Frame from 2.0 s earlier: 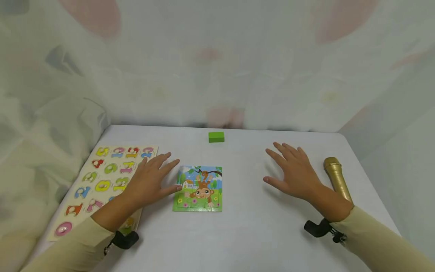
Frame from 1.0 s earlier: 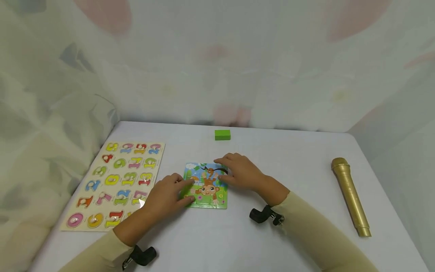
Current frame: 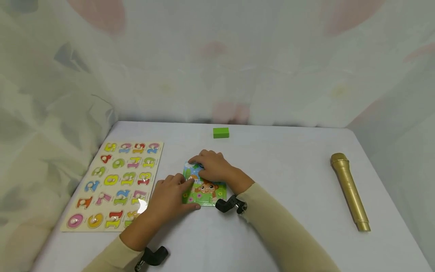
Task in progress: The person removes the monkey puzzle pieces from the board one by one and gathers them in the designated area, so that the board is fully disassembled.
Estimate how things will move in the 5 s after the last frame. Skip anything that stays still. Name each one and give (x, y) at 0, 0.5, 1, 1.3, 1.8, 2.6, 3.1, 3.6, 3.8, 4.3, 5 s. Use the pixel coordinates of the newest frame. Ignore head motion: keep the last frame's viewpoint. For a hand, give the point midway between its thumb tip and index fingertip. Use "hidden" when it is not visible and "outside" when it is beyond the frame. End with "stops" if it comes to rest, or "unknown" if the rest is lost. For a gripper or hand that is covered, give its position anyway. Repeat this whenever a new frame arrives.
sky and cloud corner puzzle piece: (194, 169) (193, 169) (194, 170) (194, 170) (194, 167) (209, 163) (223, 166) (235, 169) stops
left hand: (192, 195) (192, 195) (192, 195) (192, 196) (192, 196) (191, 195) (191, 194) (193, 189) (194, 186) (196, 183) (196, 184)
right hand: (189, 167) (185, 169) (188, 168) (190, 168) (185, 167) (201, 158) (214, 163) (228, 164) (228, 164) (228, 165) (229, 162)

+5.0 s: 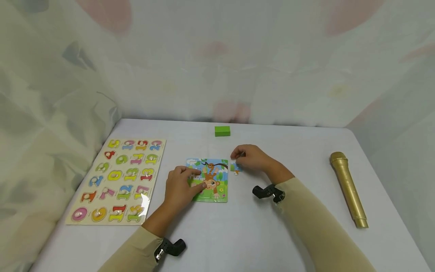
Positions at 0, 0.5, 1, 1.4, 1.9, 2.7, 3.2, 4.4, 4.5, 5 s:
branch and monkey tail puzzle piece: (207, 165) (207, 165) (207, 165) (206, 165) (205, 165) (206, 166) (206, 166) (207, 164) (210, 163) (226, 162)
right hand: (230, 159) (221, 156) (207, 160) (197, 164) (194, 167) (199, 169) (199, 169) (199, 164) (202, 164) (218, 161)

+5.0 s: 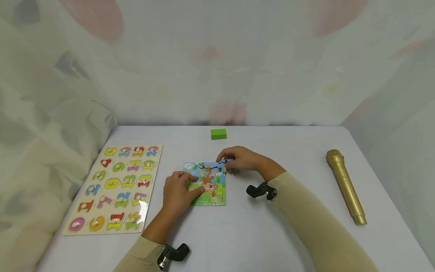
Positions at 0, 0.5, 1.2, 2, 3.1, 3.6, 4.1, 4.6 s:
branch and monkey tail puzzle piece: (224, 164) (236, 163) (249, 166) stops
left hand: (194, 185) (195, 185) (195, 185) (195, 185) (202, 182) stops
right hand: (215, 164) (230, 164) (241, 166) (243, 167) (233, 160) (221, 160) (207, 167) (206, 173)

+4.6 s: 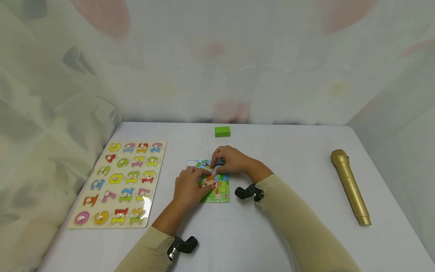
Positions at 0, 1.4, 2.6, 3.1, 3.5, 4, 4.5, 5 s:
branch and leaf corner puzzle piece: (219, 166) (217, 166) (245, 162) (260, 163) (270, 164) (274, 165) stops
right hand: (209, 171) (209, 165) (237, 159) (253, 159) (263, 161) (267, 162) stops

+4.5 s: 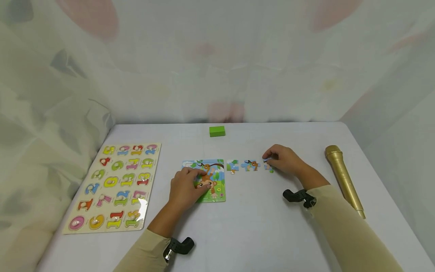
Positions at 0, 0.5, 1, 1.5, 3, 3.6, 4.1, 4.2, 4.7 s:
left hand: (202, 181) (200, 182) (187, 183) (181, 187) stops
right hand: (262, 160) (262, 158) (249, 156) (219, 159) (188, 175) (189, 177) (183, 176) stops

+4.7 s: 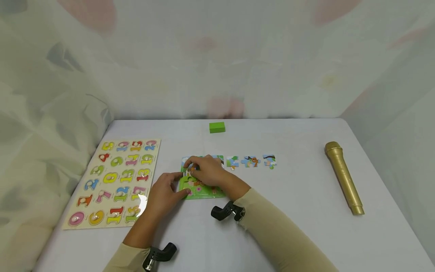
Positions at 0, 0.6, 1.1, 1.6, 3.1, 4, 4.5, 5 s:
house and grass puzzle piece: (190, 174) (193, 170) (204, 167) (219, 168) (233, 178) stops
right hand: (182, 170) (185, 164) (196, 163) (211, 164) (228, 175) stops

